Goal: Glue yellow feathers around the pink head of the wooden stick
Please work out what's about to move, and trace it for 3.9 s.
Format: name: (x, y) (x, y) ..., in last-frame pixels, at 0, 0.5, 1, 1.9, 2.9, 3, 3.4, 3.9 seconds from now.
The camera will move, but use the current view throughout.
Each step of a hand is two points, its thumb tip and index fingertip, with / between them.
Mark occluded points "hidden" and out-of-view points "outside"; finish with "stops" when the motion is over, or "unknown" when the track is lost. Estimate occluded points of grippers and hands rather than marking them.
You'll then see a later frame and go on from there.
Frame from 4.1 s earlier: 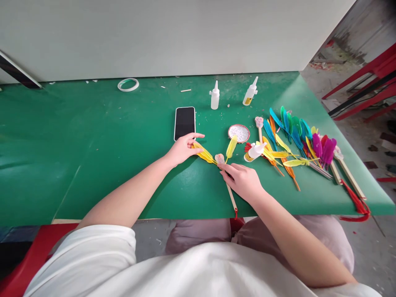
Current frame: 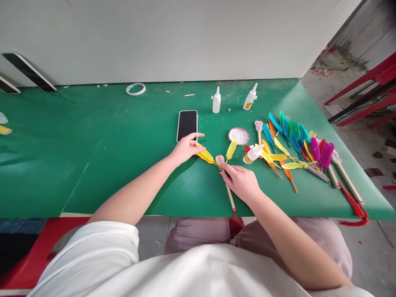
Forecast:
left hand: (207, 149)/(205, 136) (206, 149)/(205, 136) (206, 149)/(205, 136) (207, 149)/(206, 137) (207, 149)/(207, 137) (207, 149)/(207, 137) (203, 145)/(205, 134) (211, 170)/(223, 166)

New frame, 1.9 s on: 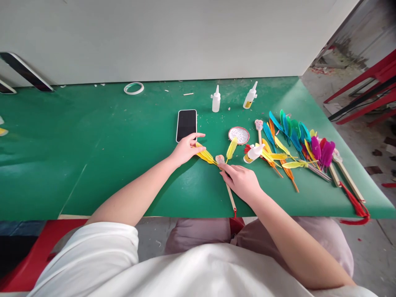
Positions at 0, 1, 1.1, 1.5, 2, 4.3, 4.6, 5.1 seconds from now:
wooden stick with pink head: (227, 184) (227, 183) (227, 183) (227, 183) (228, 184) (233, 188) (233, 188) (231, 196)
white glue bottle: (254, 153) (254, 153) (254, 153) (254, 153) (254, 153) (288, 160) (243, 167) (225, 183)
yellow feather: (205, 154) (206, 155) (206, 155) (206, 155) (201, 149) (218, 163) (210, 158) (211, 149)
left hand: (206, 149)/(206, 136) (206, 149)/(206, 137) (206, 149)/(206, 137) (203, 145)/(204, 133) (211, 170)/(223, 166) (275, 278)/(277, 266) (211, 166)/(212, 162) (210, 168)/(207, 160)
right hand: (224, 172)/(220, 166) (224, 171)/(220, 168) (224, 172)/(220, 167) (224, 172)/(221, 163) (226, 174)/(224, 169) (273, 158)/(284, 158) (235, 173)/(243, 168) (225, 185)/(226, 178)

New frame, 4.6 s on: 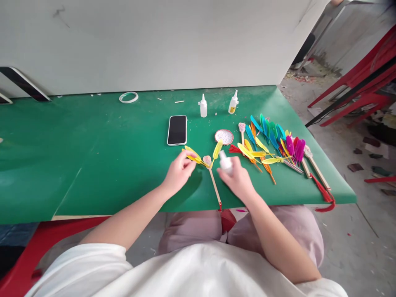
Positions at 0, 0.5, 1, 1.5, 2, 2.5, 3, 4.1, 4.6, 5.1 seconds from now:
white glue bottle: (226, 164) (211, 179) (245, 156) (245, 155) (245, 156) (245, 157) (244, 158) (251, 156) stops
yellow feather: (194, 156) (196, 149) (193, 143) (207, 142) stops
left hand: (197, 164)/(198, 160) (196, 166)/(195, 160) (221, 169)/(222, 166) (227, 170)/(227, 168) (227, 170)/(226, 170) (227, 171)/(226, 171) (226, 170)/(225, 172) stops
right hand: (219, 170)/(227, 165) (212, 182)/(212, 175) (226, 160)/(236, 155) (227, 159)/(236, 158) (226, 160)/(237, 156) (226, 161)/(237, 156) (225, 161)/(237, 157) (231, 158)/(240, 156) (229, 159)/(236, 157) (229, 159)/(236, 157)

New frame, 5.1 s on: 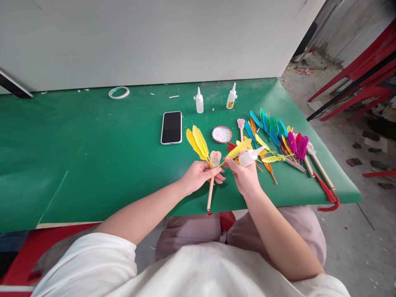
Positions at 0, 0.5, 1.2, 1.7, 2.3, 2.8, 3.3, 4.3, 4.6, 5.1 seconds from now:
white glue bottle: (249, 157) (245, 159) (268, 142) (252, 146) (260, 146) (270, 152) (285, 148) (280, 145) (252, 150) (283, 143)
yellow feather: (200, 141) (190, 140) (200, 142) (195, 151) stops
golden yellow feather: hidden hidden hidden hidden hidden (251, 148) (251, 148) (251, 148) (250, 145) (264, 135)
pale yellow feather: (271, 159) (271, 159) (252, 156) (243, 155) (246, 158) (247, 159) (241, 167) (246, 173) (246, 172) (246, 164)
left hand: (224, 169)/(223, 172) (218, 161)/(222, 165) (219, 165)/(212, 182) (212, 172)/(201, 184) (216, 169)/(202, 178) (238, 154)/(242, 153) (237, 156)/(236, 161) (240, 169)/(247, 170) (241, 168)/(245, 170) (241, 159)/(243, 160)
right hand: (227, 159)/(235, 157) (225, 161)/(230, 159) (256, 148)/(262, 146) (242, 154)/(249, 147) (251, 152)/(258, 149) (269, 158)/(272, 155) (273, 154)/(275, 149) (270, 149)/(278, 146) (249, 156)/(254, 154) (263, 145)/(270, 144)

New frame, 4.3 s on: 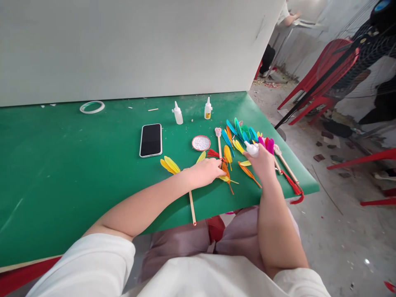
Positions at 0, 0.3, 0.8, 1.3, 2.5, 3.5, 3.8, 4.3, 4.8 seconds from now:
white glue bottle: (252, 149) (229, 156) (252, 147) (247, 150) (271, 143) (264, 142) (262, 142) (282, 139) (282, 140)
golden yellow feather: (228, 154) (226, 151) (235, 141) (228, 142) (217, 145) (219, 146) stops
pale yellow feather: (225, 177) (225, 176) (225, 170) (223, 169) (223, 169) hidden hidden hidden hidden
left hand: (220, 174)/(226, 175) (221, 173)/(225, 175) (220, 165)/(222, 166) (223, 160)/(227, 141) (224, 150)/(228, 150) (226, 153)/(230, 157) stops
right hand: (244, 153)/(250, 150) (227, 161)/(231, 160) (235, 151)/(242, 150) (232, 154)/(237, 153) (261, 149)/(266, 144) unknown

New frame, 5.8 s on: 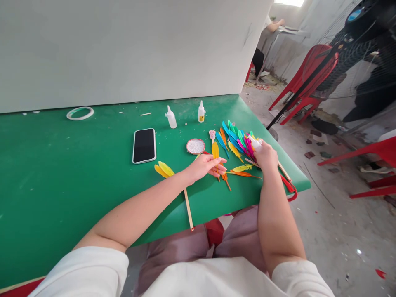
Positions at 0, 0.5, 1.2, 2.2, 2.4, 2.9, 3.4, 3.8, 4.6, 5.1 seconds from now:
white glue bottle: (256, 144) (258, 143) (264, 141) (246, 148) (247, 148) (241, 150) (243, 150) (242, 151) (236, 152) (240, 150)
golden yellow feather: (215, 151) (215, 152) (214, 149) (206, 151) (204, 152) (206, 153) (207, 154) (205, 154) (202, 154) (205, 152)
golden yellow feather: hidden (253, 138) hidden (224, 146) (221, 145) (221, 146) (221, 147) (222, 146) (221, 144) (227, 143)
golden yellow feather: hidden hidden (267, 135) (233, 143) (232, 143) (234, 147) (236, 146) (234, 146) (227, 143) (236, 145)
right hand: (255, 151)/(257, 142) (251, 149)/(254, 145) (254, 145)/(260, 142) (228, 152)/(234, 138) (229, 150)/(233, 140) (225, 152)/(224, 154) (229, 150)/(224, 152) (227, 152)/(227, 151) (222, 156)/(224, 158) (224, 155)/(227, 156)

